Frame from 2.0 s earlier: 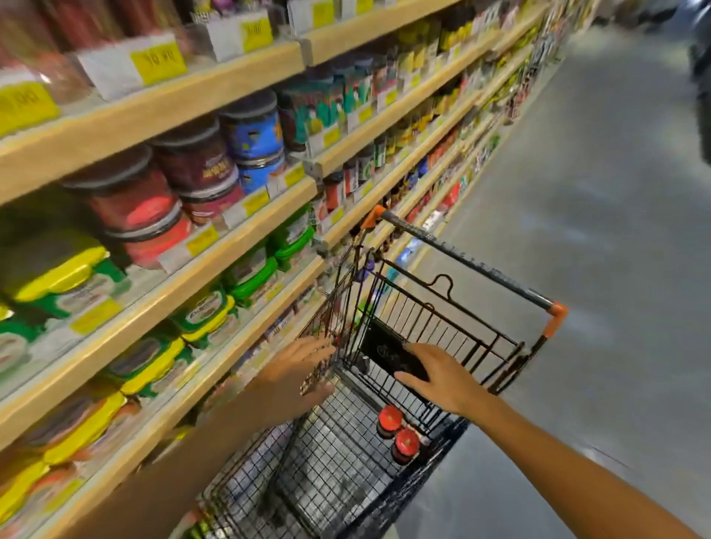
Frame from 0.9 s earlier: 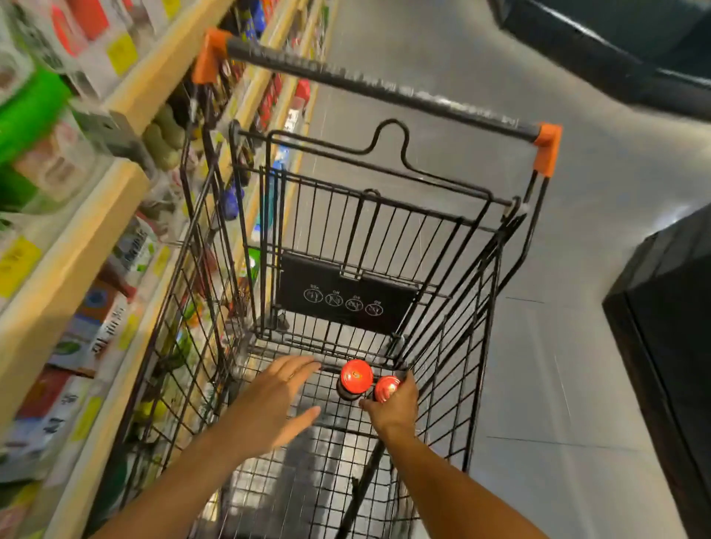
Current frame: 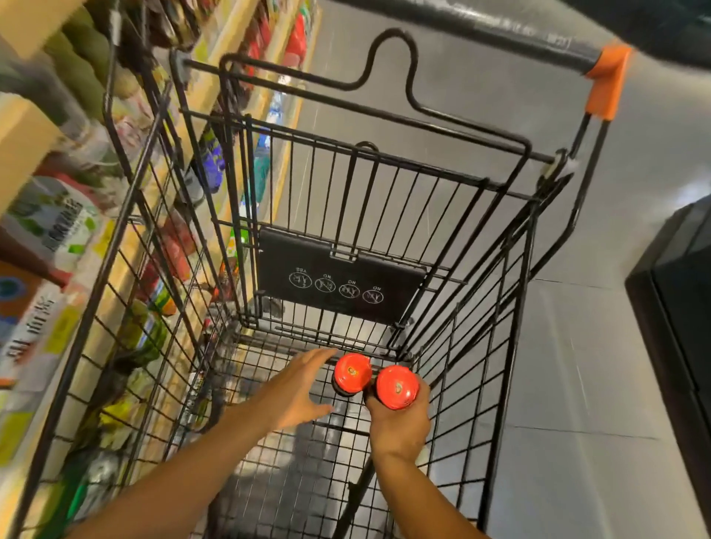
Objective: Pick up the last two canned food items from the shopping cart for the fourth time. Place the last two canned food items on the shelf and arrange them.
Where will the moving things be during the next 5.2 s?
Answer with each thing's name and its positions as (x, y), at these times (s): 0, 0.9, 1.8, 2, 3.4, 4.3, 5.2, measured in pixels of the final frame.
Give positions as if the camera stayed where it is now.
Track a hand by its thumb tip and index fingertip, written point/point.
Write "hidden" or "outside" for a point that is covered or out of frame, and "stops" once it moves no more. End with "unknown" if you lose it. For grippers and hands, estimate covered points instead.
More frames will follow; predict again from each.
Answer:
red-lidded sauce jar with orange label: (351, 374) (316, 379) hidden hidden hidden hidden hidden
red-lidded sauce jar with red label: (396, 390) (389, 377) hidden hidden hidden hidden hidden
left hand: (337, 407)/(339, 344) (335, 414)/(326, 356) unknown
right hand: (367, 397)/(402, 375) (361, 383)/(399, 362) unknown

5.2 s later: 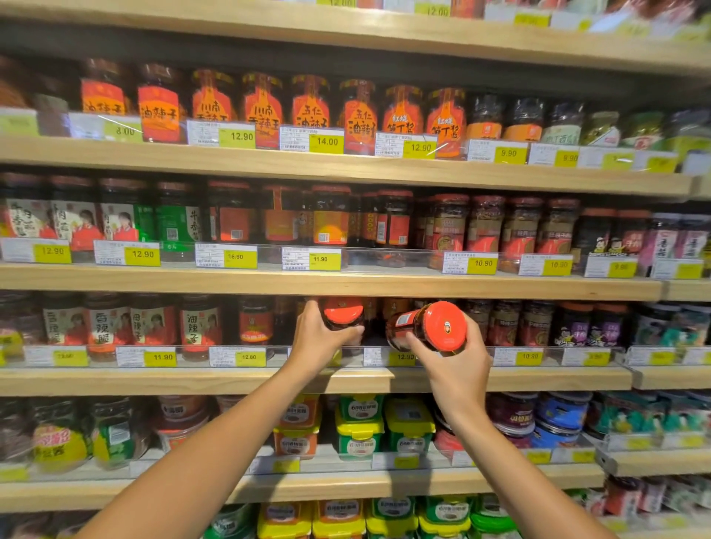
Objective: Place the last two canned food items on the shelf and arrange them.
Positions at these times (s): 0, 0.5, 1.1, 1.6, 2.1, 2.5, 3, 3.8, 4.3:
red-lidded sauce jar with red label: (429, 329) (420, 322) (407, 319) (390, 319) stops
left hand: (361, 329)/(332, 311) (368, 312)/(350, 322) (354, 337)/(340, 317) (335, 365)/(331, 317) (322, 379)/(322, 330) (304, 343)/(305, 301) (300, 326)/(296, 288) (220, 246)/(219, 214) (222, 219)/(198, 195)
right hand: (407, 335)/(445, 311) (398, 326)/(433, 304) (385, 325)/(414, 319) (375, 313)/(392, 328) (376, 331)/(393, 338) (374, 330)/(397, 319) (372, 338)/(374, 300) (263, 259)/(282, 220) (254, 231)/(286, 235)

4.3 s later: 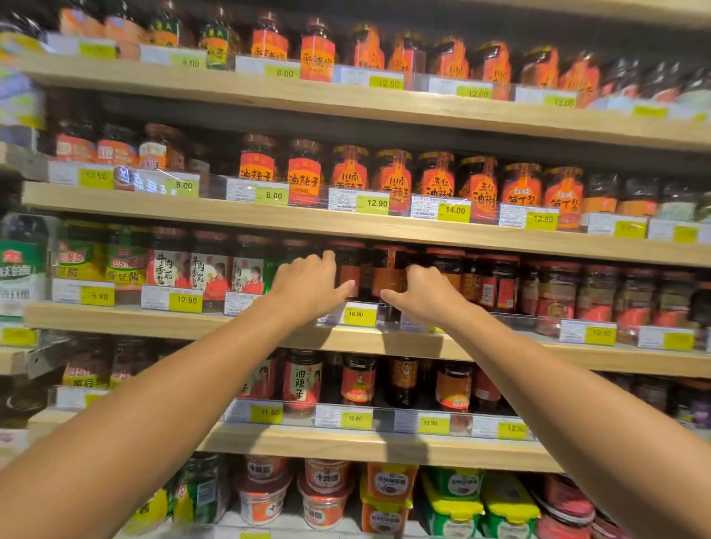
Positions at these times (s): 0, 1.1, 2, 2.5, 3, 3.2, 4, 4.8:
left hand: (354, 278)/(326, 254) (350, 285)/(325, 283) (457, 299)/(419, 266) (470, 293)/(438, 286) (455, 295)/(430, 291) (457, 294)/(433, 301) (382, 406)/(375, 376) (372, 388)/(346, 399)
right hand: (380, 290)/(406, 295) (366, 291)/(396, 298) (502, 296)/(523, 275) (488, 300)/(509, 302) (497, 302)/(521, 308) (499, 300)/(524, 315) (436, 417)/(429, 376) (386, 380)/(400, 396)

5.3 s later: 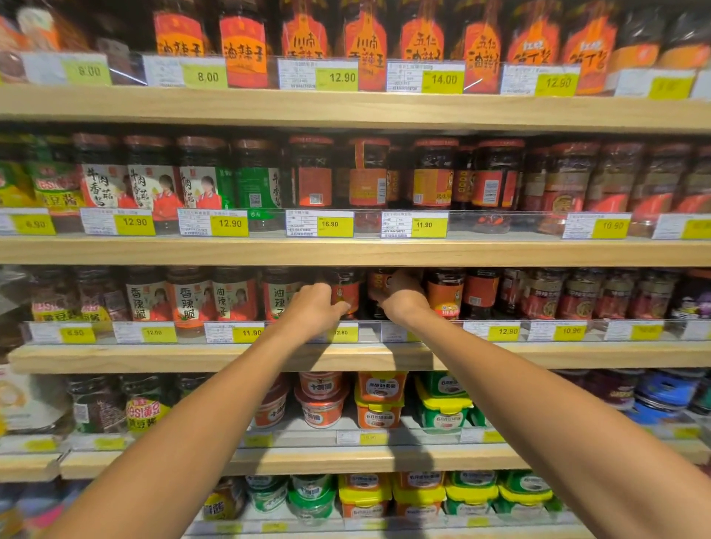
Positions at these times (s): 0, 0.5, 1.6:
dark sauce jar with orange portrait label: (383, 288) (391, 291) (398, 290)
left hand: (348, 301)/(330, 313) (347, 302)/(331, 313) (470, 305)/(435, 303)
right hand: (377, 298)/(390, 301) (389, 303)/(400, 306) (481, 299)/(509, 312)

